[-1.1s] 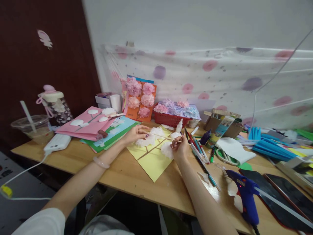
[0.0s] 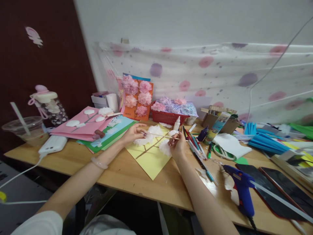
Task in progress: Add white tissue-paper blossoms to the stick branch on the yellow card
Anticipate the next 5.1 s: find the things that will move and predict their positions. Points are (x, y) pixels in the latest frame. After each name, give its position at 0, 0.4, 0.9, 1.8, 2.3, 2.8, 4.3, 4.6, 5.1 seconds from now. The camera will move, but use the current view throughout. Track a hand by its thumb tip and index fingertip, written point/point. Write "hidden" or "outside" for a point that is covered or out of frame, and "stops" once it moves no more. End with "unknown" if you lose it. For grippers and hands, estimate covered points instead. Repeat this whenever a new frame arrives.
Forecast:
thin wooden skewer: (162, 136) (162, 137) (162, 138) (162, 137) (161, 138) (162, 139) (160, 140) (161, 140) (160, 143)
small white tissue petal: (146, 133) (146, 134) (147, 135) (147, 137) (142, 132) (146, 137) (145, 138) stops
left hand: (147, 137)/(146, 127) (147, 137)/(146, 127) (149, 136)/(147, 129) (147, 137)/(147, 129) (144, 133)/(142, 124) (147, 140)/(148, 131) (146, 140)/(146, 132) stops
right hand: (179, 131)/(176, 138) (178, 133)/(176, 138) (176, 132)/(174, 138) (177, 133)/(174, 139) (179, 132)/(173, 139) (172, 130)/(165, 139) (170, 130)/(164, 140) (171, 131)/(165, 140) (169, 132)/(162, 143)

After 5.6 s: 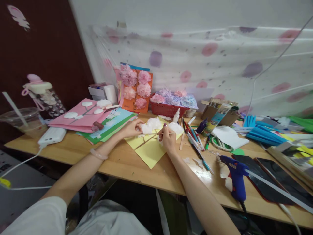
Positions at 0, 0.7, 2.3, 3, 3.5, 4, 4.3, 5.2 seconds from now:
small white tissue petal: hidden hidden (114, 114) (128, 121) (128, 128) (143, 131) (143, 131) (137, 131)
left hand: (141, 133)/(144, 126) (136, 119)/(138, 118) (117, 115)/(116, 115) (126, 121)/(129, 118) (128, 128)/(131, 124) (141, 134)/(143, 130) (141, 133)/(142, 129) (138, 136)/(137, 130)
right hand: (165, 124)/(158, 135) (168, 126)/(163, 135) (172, 121)/(170, 130) (173, 121)/(170, 130) (176, 122)/(170, 131) (168, 127)/(158, 140) (163, 128)/(156, 141) (172, 126)/(162, 138)

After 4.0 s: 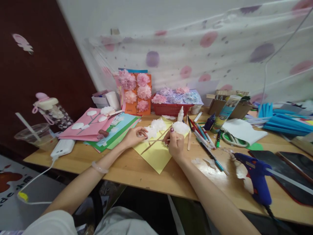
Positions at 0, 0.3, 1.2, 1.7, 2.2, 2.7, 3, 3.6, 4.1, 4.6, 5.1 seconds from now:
thin wooden skewer: (164, 140) (161, 139) (160, 139) (150, 131) (134, 118) (127, 120) (123, 120) (130, 123) stops
blue hot glue gun: (256, 170) (256, 170) (256, 170) (256, 170) (252, 169) (263, 161) (232, 145) (153, 140) (152, 138) stops
small white tissue petal: (148, 134) (147, 135) (141, 135) (144, 141) (128, 117) (131, 121) (131, 121) (135, 124) (136, 125) stops
left hand: (146, 138)/(147, 133) (146, 137)/(147, 132) (142, 141)/(141, 135) (142, 141)/(148, 135) (124, 119)/(125, 116) (128, 124)/(127, 120) (128, 124)/(126, 120) (132, 126)/(131, 121) (133, 127)/(132, 122) stops
right hand: (171, 128)/(163, 143) (166, 130)/(161, 144) (175, 127)/(167, 141) (158, 142)/(151, 142) (255, 180)/(275, 194) (247, 159)/(257, 169) (214, 147)/(221, 155) (148, 143)/(156, 148) (148, 141)/(155, 147) (151, 142)/(154, 146) (151, 142)/(152, 145)

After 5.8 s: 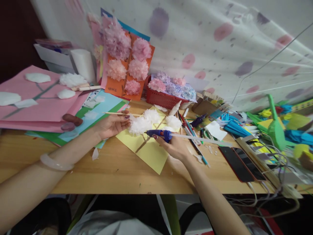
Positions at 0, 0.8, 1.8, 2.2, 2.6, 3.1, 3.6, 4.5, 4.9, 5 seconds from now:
thin wooden skewer: (124, 114) (125, 114) (131, 117) (147, 120) (163, 121) (171, 127) (163, 126) (165, 126) stops
blue hot glue gun: (163, 135) (169, 136) (234, 164) (237, 168) stops
small white tissue petal: (132, 118) (132, 119) (133, 122) (143, 128) (166, 141) (149, 120) (150, 125) (149, 123) (151, 126) (152, 127)
left hand: (127, 119)/(128, 113) (128, 120)/(128, 113) (132, 126)/(133, 117) (146, 127)/(142, 115) (167, 139)/(165, 122) (151, 124)/(145, 113) (153, 133)/(148, 120) (152, 128)/(145, 116) stops
right hand: (154, 136)/(155, 140) (162, 134)/(163, 146) (233, 170)/(235, 181) (188, 178)/(182, 183) (190, 114)/(179, 122) (194, 114)/(188, 128) (186, 115)/(181, 127) stops

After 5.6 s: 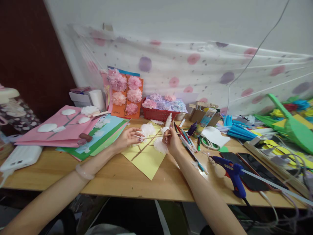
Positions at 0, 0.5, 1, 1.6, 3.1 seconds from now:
thin wooden skewer: (156, 136) (157, 136) (153, 141) (153, 139) (141, 153)
small white tissue petal: (144, 137) (141, 138) (139, 139) (138, 139) (136, 141)
left hand: (143, 140)/(140, 132) (140, 139)/(137, 128) (140, 143)/(139, 132) (135, 144)/(140, 136) (134, 144)/(140, 136)
right hand: (169, 126)/(167, 136) (172, 125)/(170, 136) (166, 129)/(164, 140) (163, 129)/(159, 140) (139, 157)/(143, 161)

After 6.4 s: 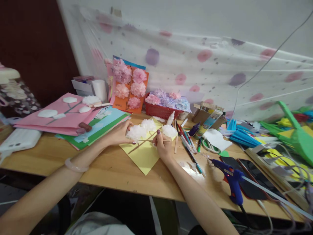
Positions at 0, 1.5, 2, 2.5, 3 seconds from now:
thin wooden skewer: (153, 140) (154, 140) (161, 151) (176, 173) (166, 143)
blue paper and tissue petal scrap: hidden hidden (105, 118) (105, 117) (142, 134)
left hand: (134, 142)/(133, 126) (132, 146)/(129, 130) (100, 125)/(104, 116) (106, 124)/(109, 118) (140, 140)/(141, 131)
right hand: (158, 131)/(152, 144) (169, 130)/(158, 143) unknown

